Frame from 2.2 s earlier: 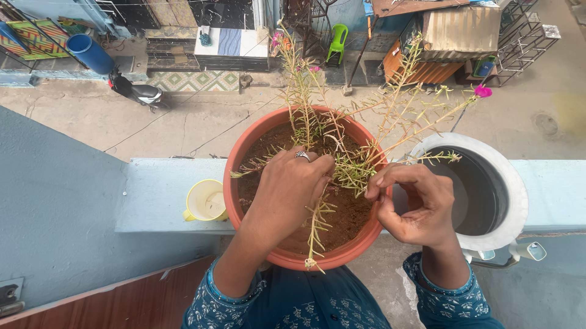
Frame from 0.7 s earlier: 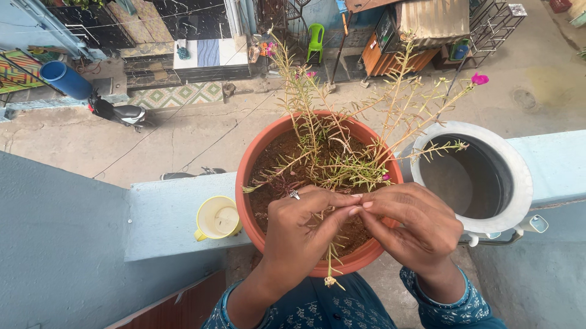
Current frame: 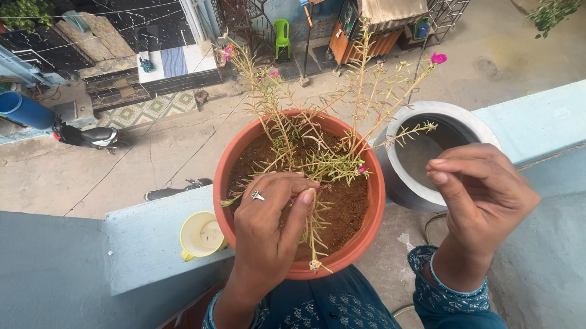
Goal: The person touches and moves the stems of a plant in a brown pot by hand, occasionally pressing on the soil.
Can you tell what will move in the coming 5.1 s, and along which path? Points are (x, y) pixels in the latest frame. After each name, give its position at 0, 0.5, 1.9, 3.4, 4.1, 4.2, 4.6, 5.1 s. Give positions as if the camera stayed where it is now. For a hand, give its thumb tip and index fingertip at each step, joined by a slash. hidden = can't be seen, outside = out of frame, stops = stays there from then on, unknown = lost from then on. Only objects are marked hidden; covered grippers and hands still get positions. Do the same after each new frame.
green plant with pink flowers: (311, 159) (311, 159) (308, 165) (306, 171) (306, 174) stops
left hand: (307, 192)/(307, 189) (350, 214)/(347, 192) (285, 199)/(286, 192) (303, 232)/(302, 225) (301, 241)/(298, 231) (302, 234)/(297, 223) (276, 226)/(277, 225) (284, 229)/(281, 225)
right hand: (438, 165)/(445, 160) (360, 207)/(362, 190) (331, 207)/(326, 198) (334, 221)/(328, 217) (337, 243)/(328, 226) (335, 244)/(325, 228) (346, 240)/(339, 229) (351, 261)/(345, 256)

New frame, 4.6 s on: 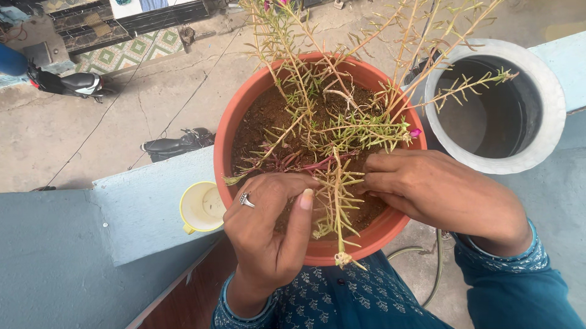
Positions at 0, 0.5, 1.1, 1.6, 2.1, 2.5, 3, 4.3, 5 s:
left hand: (304, 191)/(307, 191) (313, 194)/(311, 191) (313, 196)/(312, 190) (307, 193)/(304, 188) (329, 209)/(329, 198) (332, 218)/(337, 203) (335, 215)/(337, 201) (351, 251)/(343, 230) (394, 264)/(388, 246)
right hand: (377, 204)/(369, 190) (381, 224)/(373, 219) (368, 223)/(376, 212) (377, 223)/(389, 213) (363, 212)/(357, 203) (355, 207)/(350, 197) (349, 218)/(350, 206) (392, 221)/(394, 218) (427, 223)/(429, 218)

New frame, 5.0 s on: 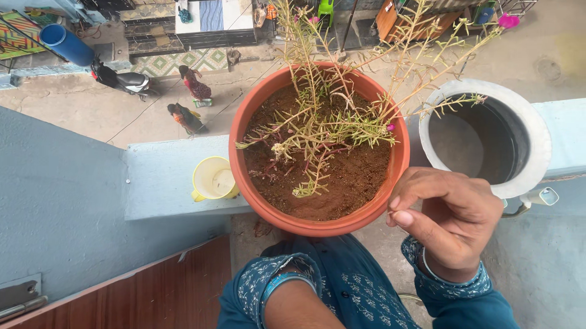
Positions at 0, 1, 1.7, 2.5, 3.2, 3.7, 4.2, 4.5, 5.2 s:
left hand: (367, 235)/(365, 221) (346, 192)/(349, 178) (334, 189)/(335, 186) (298, 173)/(311, 179) (353, 162)/(354, 150) (348, 180)/(350, 168) (289, 188)/(284, 175) (264, 216)/(258, 209) (238, 166)/(240, 160)
right hand: (401, 207)/(404, 202) (349, 190)/(355, 178) (368, 193)/(372, 184) (517, 175)/(476, 132) (376, 147)/(393, 120) (356, 186)/(364, 165) (332, 182)/(341, 169) (295, 225)/(282, 209) (339, 173)/(350, 169)

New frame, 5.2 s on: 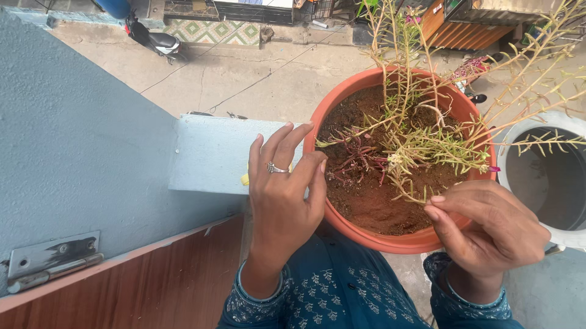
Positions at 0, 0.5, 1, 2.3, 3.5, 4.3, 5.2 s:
left hand: (320, 166)/(322, 160) (322, 141)/(321, 131) (338, 194)/(333, 191) (319, 189)/(302, 188) (315, 145)/(317, 139) (317, 145)/(324, 142) (320, 130)/(331, 123)
right hand: (427, 191)/(443, 190) (417, 190)/(426, 185) (417, 191)/(426, 190) stops

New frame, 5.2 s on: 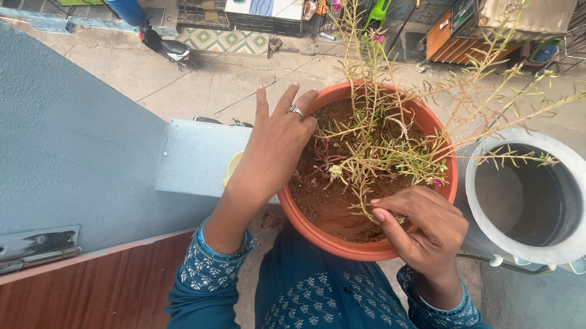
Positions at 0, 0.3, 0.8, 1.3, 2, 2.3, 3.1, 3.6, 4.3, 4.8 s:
left hand: (292, 138)/(304, 132) (300, 153)/(307, 141) (308, 136)/(309, 130) (323, 205)/(326, 204) (296, 119)/(291, 120) (295, 128)/(302, 130) (317, 177)/(307, 165) (306, 110)/(316, 108) (308, 110)/(318, 107) (323, 110)/(324, 103)

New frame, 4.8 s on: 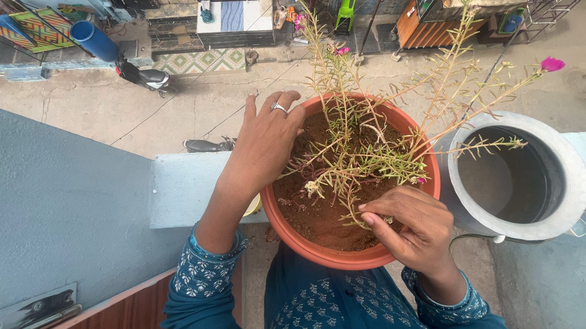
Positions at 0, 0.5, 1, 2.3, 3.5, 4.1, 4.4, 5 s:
left hand: (298, 126)/(298, 118) (294, 122)/(299, 126) (298, 120)/(298, 129) (332, 238)/(315, 229) (355, 205)/(369, 187) (362, 202)/(377, 188) (363, 202)/(367, 186) (372, 217)/(363, 193)
right hand: (365, 210)/(368, 209) (364, 209)/(367, 209) (365, 211)/(368, 209) (439, 205)/(424, 200) (415, 187)/(413, 177) (412, 185)/(412, 177) (414, 187)/(413, 178) (428, 207)/(433, 193)

